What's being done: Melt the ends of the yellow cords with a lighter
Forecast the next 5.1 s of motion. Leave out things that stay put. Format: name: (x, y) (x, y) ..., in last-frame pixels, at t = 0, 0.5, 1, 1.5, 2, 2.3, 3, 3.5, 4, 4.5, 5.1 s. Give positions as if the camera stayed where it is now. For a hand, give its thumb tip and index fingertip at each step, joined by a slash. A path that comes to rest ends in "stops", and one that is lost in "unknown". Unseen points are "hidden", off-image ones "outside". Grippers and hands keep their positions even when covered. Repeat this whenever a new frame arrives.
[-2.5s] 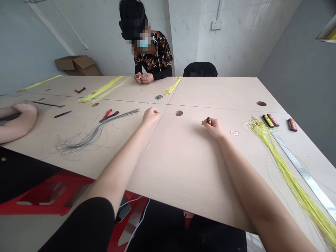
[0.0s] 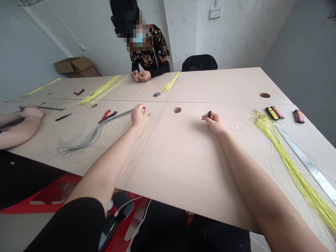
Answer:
black and orange lighter: (211, 115) (211, 115) (210, 116) (210, 118) (206, 122) stops
left hand: (146, 108)/(148, 110) (192, 114)/(190, 118) (192, 121)/(190, 126) (189, 119)/(189, 123) (190, 120)/(189, 124) (191, 120)/(190, 124) (192, 121)/(191, 125) (192, 121)/(191, 125) (192, 121)/(191, 125) (192, 121)/(191, 125) (190, 120)/(190, 122)
right hand: (202, 118)/(203, 120) (202, 116)/(203, 120) (201, 118)/(202, 121) (199, 123)/(199, 122) (196, 126)/(197, 127) (196, 126)/(196, 125) (198, 127)/(196, 127) (198, 127)/(197, 128) (198, 128)/(196, 127) (198, 127)/(198, 129) (198, 126)/(199, 128)

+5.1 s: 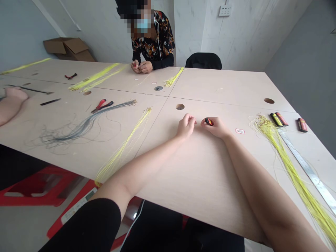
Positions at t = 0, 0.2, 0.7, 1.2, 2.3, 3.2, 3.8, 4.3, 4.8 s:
black and orange lighter: (209, 122) (208, 122) (209, 121) (210, 121) (217, 118) stops
single thin yellow cord: (198, 123) (198, 123) (201, 124) (201, 124) (205, 124) stops
left hand: (194, 119)/(194, 121) (196, 119)/(194, 118) (198, 123)/(198, 127) (197, 122)/(195, 125) (201, 125)/(200, 128) (205, 129)/(206, 126) (209, 129)/(206, 127) (208, 127)/(206, 129) (206, 126)/(203, 128)
right hand: (203, 125)/(203, 127) (203, 125)/(203, 127) (204, 126)/(204, 128) (205, 125)/(204, 127) (210, 123)/(208, 123) (208, 124)/(207, 125) stops

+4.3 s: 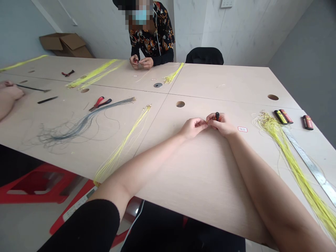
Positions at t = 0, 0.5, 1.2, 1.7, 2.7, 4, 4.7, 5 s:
left hand: (210, 125)/(207, 127) (207, 123)/(204, 126) (203, 123)/(201, 126) (202, 122)/(200, 125) (202, 120)/(201, 124) stops

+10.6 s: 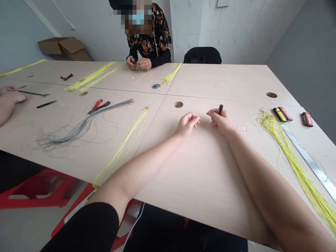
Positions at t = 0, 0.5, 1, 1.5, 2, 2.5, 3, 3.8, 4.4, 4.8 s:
black and orange lighter: (220, 111) (206, 119) (204, 119) (203, 122) (203, 122) (202, 122) (205, 122) (214, 115) stops
single thin yellow cord: (200, 117) (197, 117) (198, 117) (198, 117) (197, 117) (197, 116) (197, 117) (195, 122) stops
right hand: (207, 114)/(209, 114) (199, 121)/(204, 123) (201, 111)/(205, 126) (199, 116)/(204, 127) (198, 118)/(204, 127) (198, 118)/(203, 127) (200, 113)/(205, 125) (200, 114)/(200, 117) stops

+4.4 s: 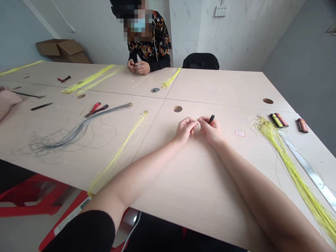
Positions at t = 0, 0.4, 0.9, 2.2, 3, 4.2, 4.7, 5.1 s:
right hand: (199, 119)/(199, 123) (199, 119)/(199, 122) (219, 107)/(208, 121) (204, 115)/(207, 127) (197, 121)/(199, 120) (198, 120)/(199, 122) stops

